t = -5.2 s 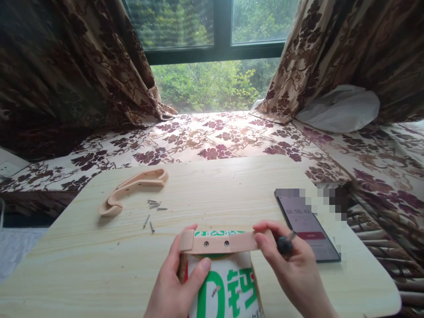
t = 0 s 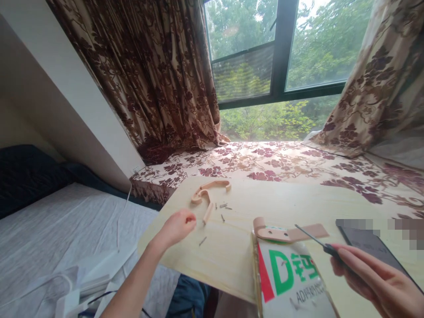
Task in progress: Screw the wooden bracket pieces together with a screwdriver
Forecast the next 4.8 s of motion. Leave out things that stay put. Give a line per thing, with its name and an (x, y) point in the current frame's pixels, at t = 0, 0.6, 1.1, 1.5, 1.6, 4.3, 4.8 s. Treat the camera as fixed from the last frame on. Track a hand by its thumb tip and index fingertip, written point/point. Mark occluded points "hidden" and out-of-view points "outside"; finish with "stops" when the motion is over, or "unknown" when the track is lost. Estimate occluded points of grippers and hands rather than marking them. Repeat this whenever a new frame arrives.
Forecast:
black-handled screwdriver: (329, 248) (322, 246) (334, 247) (315, 295) (346, 293) (360, 284) (355, 273)
curved wooden bracket: (210, 207) (204, 197) (240, 205) (299, 280) (324, 267) (295, 261) (292, 250)
left hand: (199, 223)/(197, 216) (220, 213)/(215, 206) (222, 231)/(220, 221) unknown
right hand: (335, 253)/(325, 252) (330, 247)/(320, 246) (343, 261)/(327, 245) (303, 300)/(297, 261) (313, 278)/(311, 262) (320, 254)/(321, 265) (316, 246)/(318, 256)

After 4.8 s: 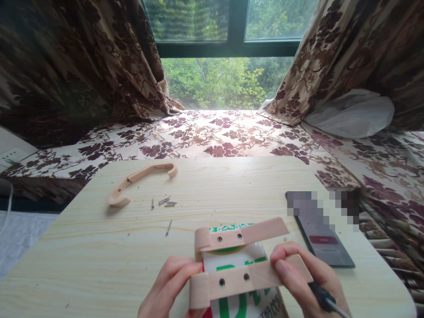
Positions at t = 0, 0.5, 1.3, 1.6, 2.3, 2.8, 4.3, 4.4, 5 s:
black-handled screwdriver: (323, 298) (313, 292) (303, 284) (300, 280) (302, 283) (297, 277) outside (332, 317) (307, 299)
curved wooden bracket: (247, 277) (245, 272) (244, 279) (243, 276) (246, 277) (263, 278) (275, 267) (277, 266) (271, 268)
right hand: (276, 260)/(276, 269) (274, 254)/(274, 264) (276, 258)/(273, 262) (277, 258)/(272, 260) (276, 258)/(272, 261) (276, 256)/(272, 258) outside outside outside/(307, 316)

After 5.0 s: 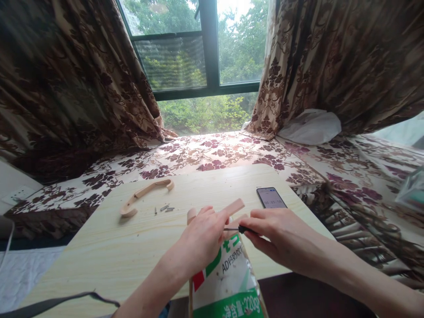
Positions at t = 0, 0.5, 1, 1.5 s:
black-handled screwdriver: (242, 229) (240, 226) (236, 226) (235, 224)
curved wooden bracket: (233, 228) (231, 232) (229, 233) (218, 236)
left hand: (227, 229)/(229, 229) (230, 229)/(226, 232) (232, 229)/(230, 232) (207, 250)/(213, 227)
right hand: (248, 232)/(245, 239) (247, 229)/(243, 235) (243, 229)/(239, 234) (244, 229)/(237, 232)

